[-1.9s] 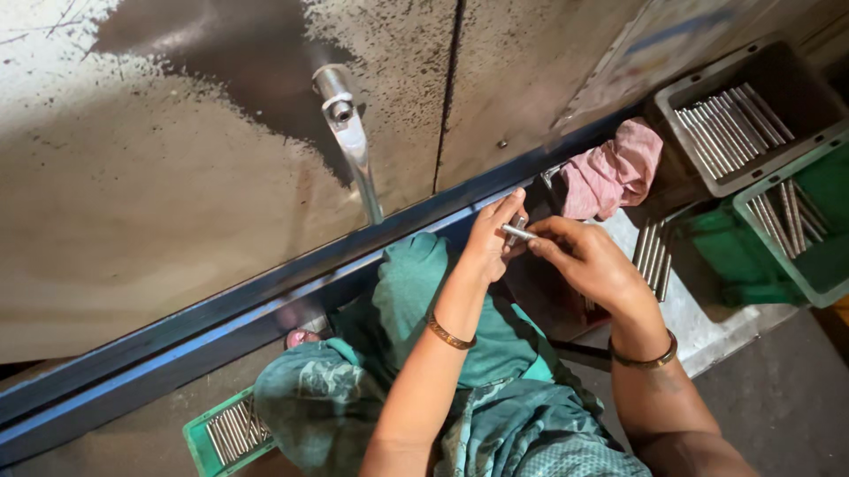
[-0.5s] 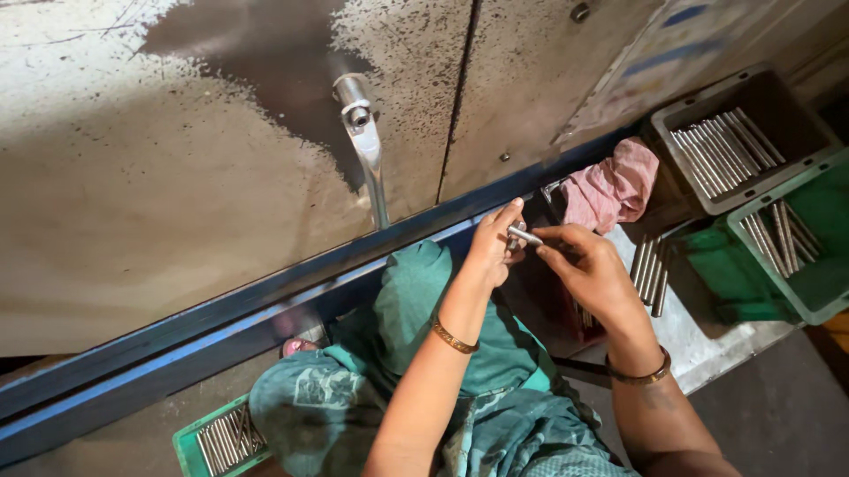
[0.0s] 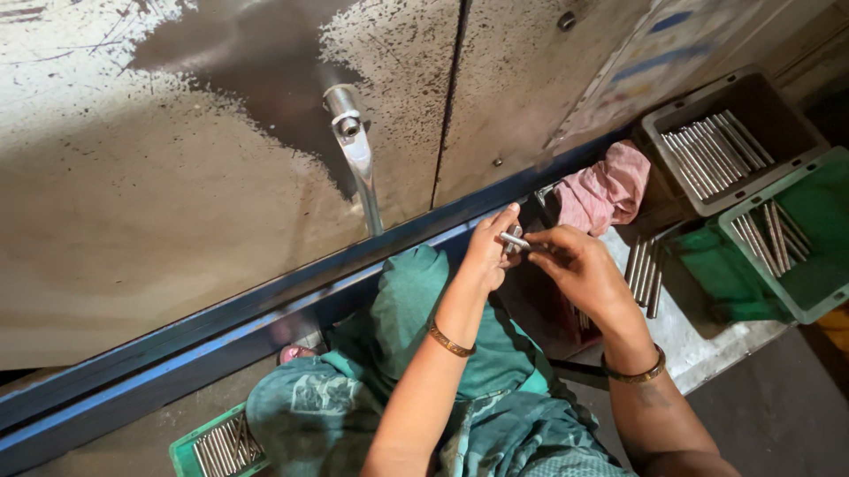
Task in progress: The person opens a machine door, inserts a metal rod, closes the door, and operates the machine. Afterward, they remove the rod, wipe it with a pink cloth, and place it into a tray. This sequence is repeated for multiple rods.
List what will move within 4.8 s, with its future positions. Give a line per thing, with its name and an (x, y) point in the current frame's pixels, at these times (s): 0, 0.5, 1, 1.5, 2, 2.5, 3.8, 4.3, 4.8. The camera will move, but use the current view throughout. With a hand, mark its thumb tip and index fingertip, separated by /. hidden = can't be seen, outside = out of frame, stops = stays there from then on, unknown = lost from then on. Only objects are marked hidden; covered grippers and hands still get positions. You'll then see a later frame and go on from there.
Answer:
shiny metal rod: (524, 244) (522, 245) (530, 249) (552, 251) (601, 212) (633, 218) (630, 234) (623, 218) (615, 200)
small metal gauge: (512, 240) (511, 240) (516, 244) (538, 248) (567, 224) (607, 241) hidden hidden hidden
pink cloth: (604, 192) (604, 192) (604, 192) (604, 192) (604, 192) (604, 192) (604, 192) (608, 188) (621, 193)
left hand: (514, 204)/(510, 228) (508, 205)/(513, 229) (518, 204)/(519, 228) (546, 205)/(543, 230) (555, 200)/(566, 215) (600, 224)/(607, 233) (609, 235)/(616, 235) (597, 221)/(601, 216) (603, 196)/(608, 189)
right hand: (533, 259)/(530, 239) (529, 259)/(522, 246) (535, 261)/(528, 247) (568, 260)/(562, 256) (577, 223)/(601, 226) (616, 233)/(628, 225) (627, 242)/(632, 235) (590, 208)/(590, 200) (614, 202)/(602, 206)

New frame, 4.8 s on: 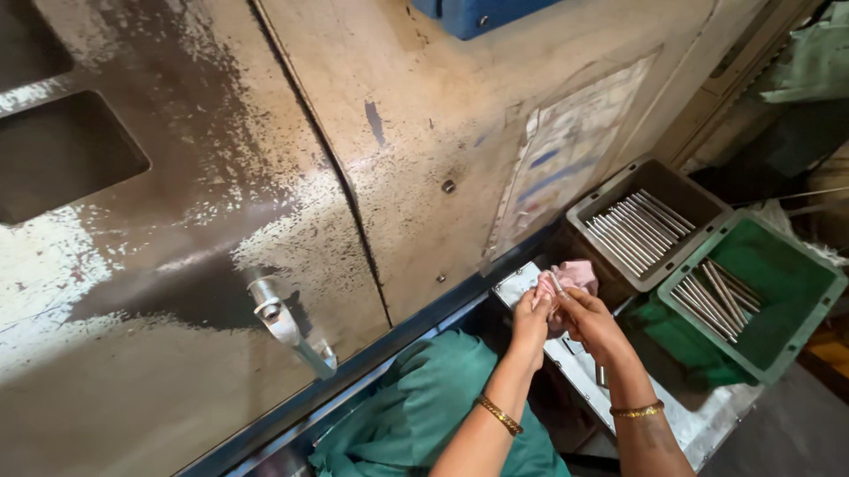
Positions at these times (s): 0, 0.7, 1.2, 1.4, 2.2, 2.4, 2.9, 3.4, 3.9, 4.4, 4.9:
shiny metal rod: (560, 291) (556, 288) (704, 255) (722, 222) (632, 222) (632, 224) (624, 239) hidden hidden hidden hidden
pink cloth: (565, 282) (538, 291) (572, 273) (574, 256) (559, 274) (559, 274) (559, 277) (560, 276) (565, 272) (564, 281) (563, 295)
left hand: (548, 289)/(553, 281) (533, 280)/(533, 279) (576, 267)/(571, 249) (610, 274)/(616, 249) (609, 284)/(612, 261) (609, 283)/(611, 261) (609, 283)/(610, 261) (606, 284)/(609, 261) (610, 282)/(616, 253) (547, 258)/(560, 264) (515, 274)/(501, 251)
right hand: (559, 294)/(550, 298) (559, 287)/(552, 297) (708, 243)/(700, 222) (722, 219)/(722, 195) (633, 222)/(632, 209) (634, 220)/(626, 214) (617, 237)/(617, 231) (645, 228)/(642, 230) (635, 232)/(634, 228) (616, 282)/(618, 262) (617, 253)/(591, 242)

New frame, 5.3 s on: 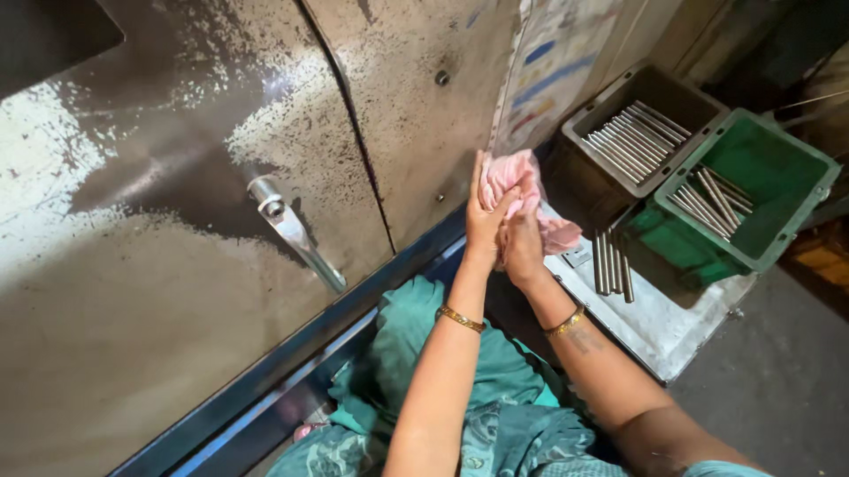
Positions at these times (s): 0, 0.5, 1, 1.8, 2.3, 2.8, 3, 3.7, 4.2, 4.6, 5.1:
pink cloth: (520, 193) (547, 221) (533, 220) (522, 178) (519, 205) (596, 176) (573, 174) (546, 198) stops
dull metal rod: hidden hidden hidden hidden hidden hidden hidden (630, 260) (621, 232) (583, 235) (572, 208)
left hand: (521, 192)/(489, 154) (531, 181)/(526, 184) (551, 186)/(553, 178) (535, 164)/(547, 159) (506, 167)/(513, 163) (583, 233)/(580, 207) (558, 215)/(551, 183) (572, 246)/(590, 237) (606, 276)/(607, 235) (587, 262)/(591, 229) (558, 226)/(550, 226)
right hand: (526, 198)/(521, 159) (568, 216)/(556, 193) (559, 166)/(560, 142) (525, 185)/(522, 149) (569, 196)/(556, 186) (613, 169)/(598, 157) (581, 171)/(584, 156) (627, 274)/(634, 268) (626, 232)/(625, 198) (591, 221)/(586, 188) (575, 203)/(612, 162)

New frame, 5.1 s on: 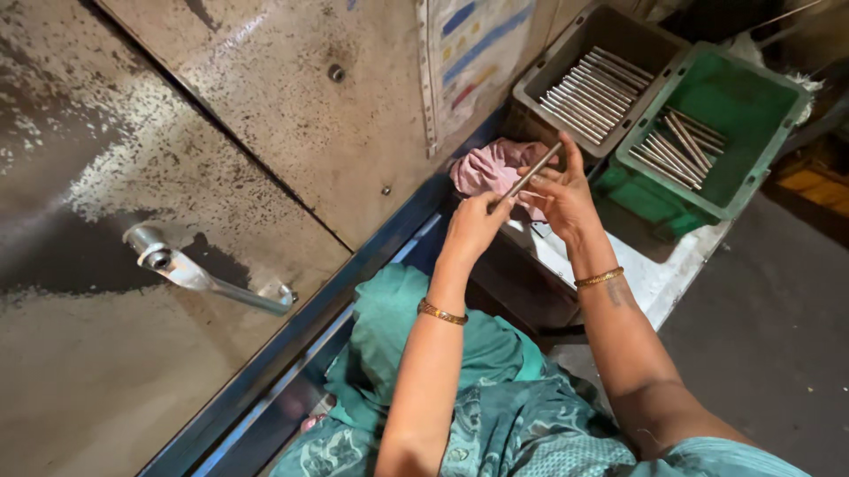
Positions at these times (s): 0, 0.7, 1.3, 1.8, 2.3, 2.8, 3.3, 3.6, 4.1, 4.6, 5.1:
pink cloth: (494, 170) (513, 143) (490, 154) (499, 167) stops
dull metal rod: (525, 178) (509, 177) (496, 177) (472, 189) (433, 208) (375, 243) (334, 266) (315, 283) (302, 253) (286, 186) (265, 108)
left hand: (513, 199)/(507, 199) (486, 153)/(488, 168) (506, 175)/(503, 175) (443, 192)/(444, 209) (403, 242)/(408, 249) (277, 316)/(270, 261) (300, 396)/(284, 372) (318, 420)/(308, 412) (226, 366)/(229, 349) (185, 244)/(156, 215) (183, 196)/(148, 162)
right hand: (526, 174)/(561, 123) (523, 155)/(531, 123) (501, 133)/(491, 108) (474, 202)/(481, 146) (469, 189)/(445, 153) (423, 235)/(428, 181) (365, 220)/(364, 55) (333, 234)/(318, 58) (345, 251)/(243, 236) (301, 188)/(242, 168) (255, 68)/(228, 80)

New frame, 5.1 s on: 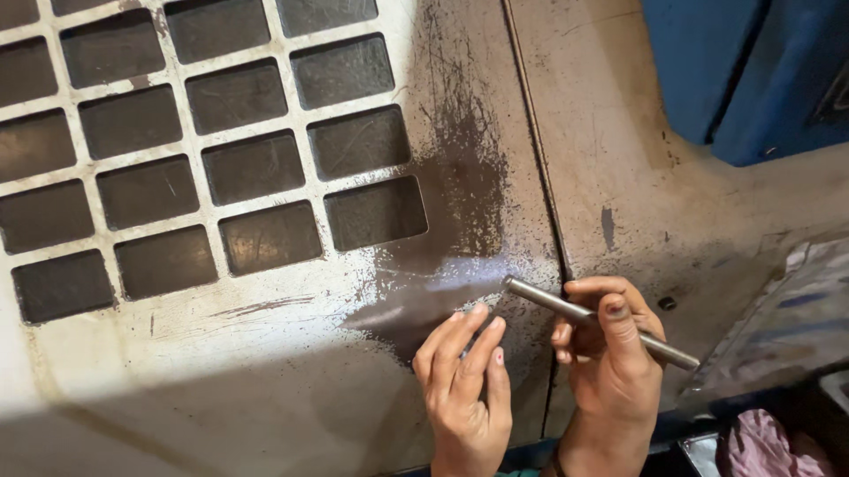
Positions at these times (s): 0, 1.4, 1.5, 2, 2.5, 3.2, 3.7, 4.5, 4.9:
dull metal rod: (601, 323) (564, 407) (552, 419) (523, 402) (586, 433) (559, 437) (619, 414) (623, 345) (584, 315)
left hand: (497, 352)/(499, 322) outside/(474, 436) outside outside outside/(459, 453) outside (482, 429)/(468, 384) (480, 374)/(492, 321) (478, 386)/(505, 321)
right hand: (619, 298)/(576, 288) (509, 384)/(516, 362) (505, 404)/(515, 383) (471, 414)/(503, 364) (612, 446)/(544, 412) (589, 386)/(558, 430) (632, 409)/(578, 390) (611, 365)/(633, 297) (565, 325)/(594, 272)

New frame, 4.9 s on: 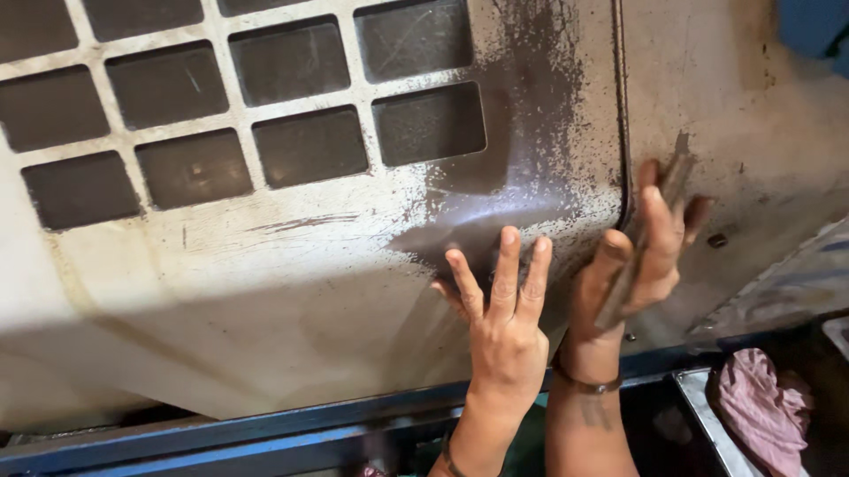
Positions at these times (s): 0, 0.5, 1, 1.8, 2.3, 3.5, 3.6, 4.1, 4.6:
dull metal rod: (645, 238) (664, 266) (652, 268) (649, 274) (649, 274) stops
left hand: (507, 309)/(546, 246) (513, 302)/(553, 247) (514, 293)/(558, 248) (512, 298)/(560, 252) stops
right hand: (626, 247)/(660, 195) (667, 263)/(676, 212) (645, 257)/(654, 214) (637, 262)/(650, 220) (639, 265)/(649, 221) stops

